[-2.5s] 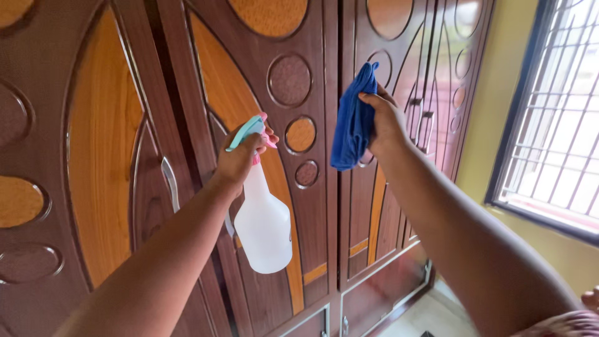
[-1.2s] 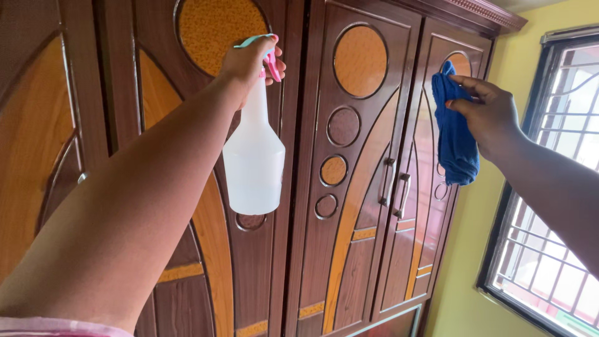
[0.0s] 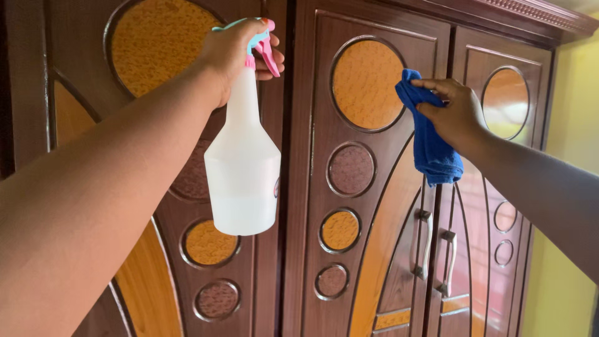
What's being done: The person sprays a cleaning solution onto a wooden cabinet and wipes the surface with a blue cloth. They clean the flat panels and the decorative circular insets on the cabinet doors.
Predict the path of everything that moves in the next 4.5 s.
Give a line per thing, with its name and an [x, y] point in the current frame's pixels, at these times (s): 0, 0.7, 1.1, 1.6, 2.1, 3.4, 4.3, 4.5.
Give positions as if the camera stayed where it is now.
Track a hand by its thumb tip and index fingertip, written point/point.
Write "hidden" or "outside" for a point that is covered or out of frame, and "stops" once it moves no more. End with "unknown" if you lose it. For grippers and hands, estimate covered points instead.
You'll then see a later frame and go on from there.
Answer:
white spray bottle with pink and teal trigger: [243, 154] [227, 134] [232, 133] [224, 128] [217, 117] [240, 108] [197, 127] [206, 130]
blue cloth: [430, 131] [413, 136] [387, 132] [369, 137] [392, 134] [404, 131] [431, 125] [416, 122]
left hand: [267, 23]/[273, 41] outside/[262, 14] [262, 1]/[269, 21] outside/[267, 17] outside/[259, 0] outside/[294, 1] [236, 33]/[241, 28] [243, 33]/[245, 33]
right hand: [418, 109]/[414, 83] [406, 113]/[407, 89] [377, 113]/[370, 90] [345, 141]/[336, 117] [383, 133]/[362, 108] [393, 123]/[391, 104] [428, 115]/[427, 97] [402, 109]/[397, 93]

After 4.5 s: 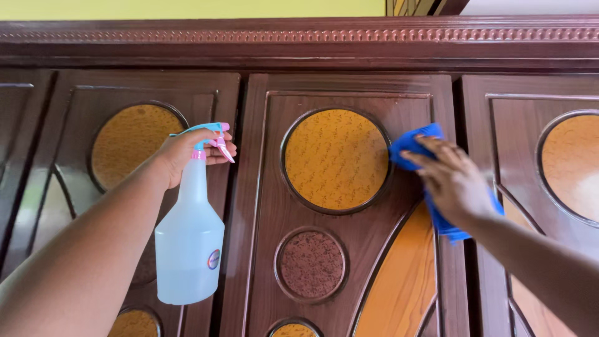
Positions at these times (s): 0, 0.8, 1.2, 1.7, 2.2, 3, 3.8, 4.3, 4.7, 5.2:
white spray bottle with pink and teal trigger: [190, 229] [195, 236] [202, 230] [206, 228] [203, 227] [206, 224] [209, 224] [209, 226] [209, 227] [213, 230]
blue cloth: [443, 182] [429, 132] [375, 127] [396, 132] [445, 142] [385, 116] [296, 110] [299, 144] [313, 111] [281, 139]
left hand: [216, 135]/[227, 134] [220, 143]/[234, 147] [223, 144]/[236, 145] [225, 145]/[237, 144] [227, 147]/[238, 146] [231, 140]/[245, 139] [227, 137]/[243, 138] stops
right hand: [418, 169]/[403, 151] [418, 114]/[407, 97] [360, 112]/[346, 98] [382, 121]/[366, 105] [435, 130]/[427, 107] [368, 100]/[365, 78] [273, 102]/[264, 79] [284, 140]/[260, 119] [293, 96]/[283, 77] [255, 137]/[247, 126]

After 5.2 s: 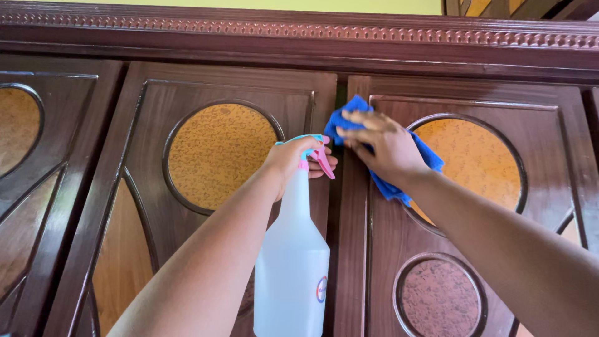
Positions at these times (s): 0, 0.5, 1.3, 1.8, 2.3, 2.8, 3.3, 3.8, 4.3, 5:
white spray bottle with pink and teal trigger: [293, 248] [298, 249] [292, 250] [293, 253] [286, 252] [290, 254] [287, 252] [296, 268] [295, 270] [306, 279]
blue cloth: [383, 150] [417, 125] [415, 169] [416, 137] [433, 185] [445, 144] [440, 190] [451, 154] [497, 137] [441, 153]
left hand: [319, 145]/[329, 141] [322, 146]/[331, 142] [322, 142]/[331, 138] [323, 143]/[332, 140] [319, 143]/[328, 141] [320, 142]/[329, 140] [319, 141]/[326, 147] [320, 155]/[329, 157] [320, 157]/[329, 160] [325, 166]/[332, 166]
right hand: [351, 145]/[342, 132] [387, 108]/[382, 99] [386, 164]/[370, 156] [388, 117]/[379, 108] [404, 175]/[393, 170] [419, 125]/[412, 116] [411, 185]/[398, 178] [420, 138]/[408, 131] [467, 119]/[460, 107] [417, 134]/[411, 124]

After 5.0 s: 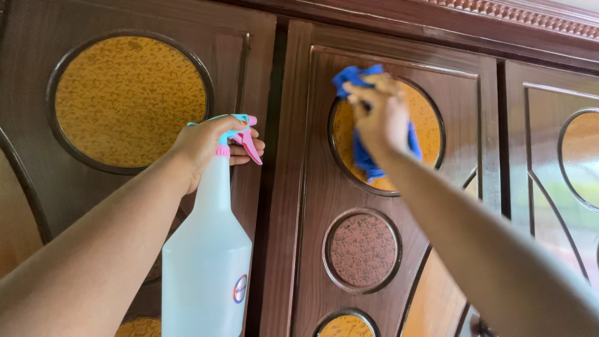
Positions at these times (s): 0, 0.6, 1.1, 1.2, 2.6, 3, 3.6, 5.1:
white spray bottle with pink and teal trigger: [209, 245] [198, 244] [201, 242] [197, 244] [188, 238] [194, 248] [198, 247] [191, 253]
blue cloth: [373, 122] [402, 156] [444, 119] [444, 123] [491, 154] [496, 171] [445, 170] [366, 166]
left hand: [241, 122]/[254, 124] [234, 126]/[247, 125] [236, 127]/[248, 131] [234, 127]/[244, 133] [228, 118]/[236, 121] [229, 124]/[241, 126] [230, 118]/[246, 120] [235, 116]/[253, 121]
right hand: [353, 98]/[348, 86] [380, 141]/[369, 129] [421, 98]/[415, 86] [421, 102]/[415, 89] [473, 130]/[472, 116] [480, 146]/[478, 133] [425, 142]/[419, 128] [335, 151]/[316, 136]

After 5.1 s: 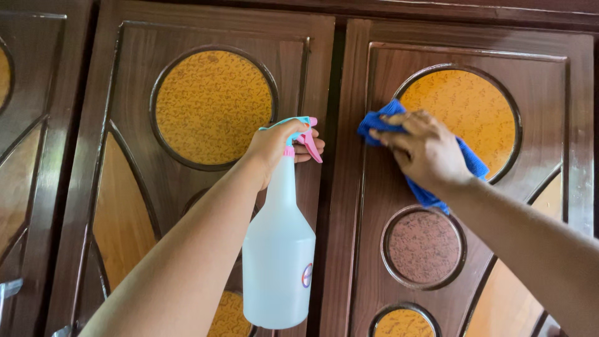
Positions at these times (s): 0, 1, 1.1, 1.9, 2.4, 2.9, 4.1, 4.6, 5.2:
blue cloth: [421, 156] [429, 162] [418, 153] [427, 190] [400, 183] [454, 187] [493, 223] [508, 198] [533, 172]
left hand: [304, 124]/[316, 125] [301, 126]/[312, 123] [301, 127]/[311, 121] [300, 129]/[311, 124] [298, 127]/[310, 124] [299, 132]/[309, 130] [300, 135]/[307, 134] [303, 136]/[309, 134] [302, 141]/[308, 140]
right hand: [391, 144]/[373, 134] [403, 150]/[382, 135] [391, 137]/[375, 122] [396, 184]/[376, 175] [376, 172]/[356, 157] [426, 173]/[407, 161] [466, 209]/[451, 199] [488, 172]/[485, 167] [515, 145]/[511, 136]

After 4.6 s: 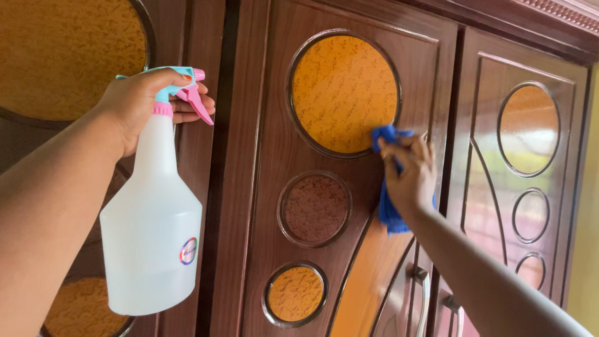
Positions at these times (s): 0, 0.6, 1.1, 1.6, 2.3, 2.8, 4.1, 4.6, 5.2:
white spray bottle with pink and teal trigger: [152, 208] [149, 211] [150, 214] [153, 211] [139, 208] [112, 269] [126, 263] [127, 266] [123, 268]
blue cloth: [398, 181] [424, 159] [424, 183] [440, 138] [440, 198] [440, 195] [443, 212] [408, 212] [401, 203]
left hand: [185, 76]/[201, 78] [186, 83]/[200, 85] [186, 83]/[199, 85] [187, 81]/[199, 84] [175, 74]/[193, 76] [153, 129]/[177, 132] [164, 143]/[181, 147] stops
right hand: [387, 153]/[385, 148] [415, 131]/[414, 122] [412, 159]/[410, 151] [435, 110]/[435, 103] [432, 170]/[431, 162] [432, 166]/[431, 157] [425, 193]/[420, 185] [390, 190]/[385, 180] [385, 178]/[383, 166]

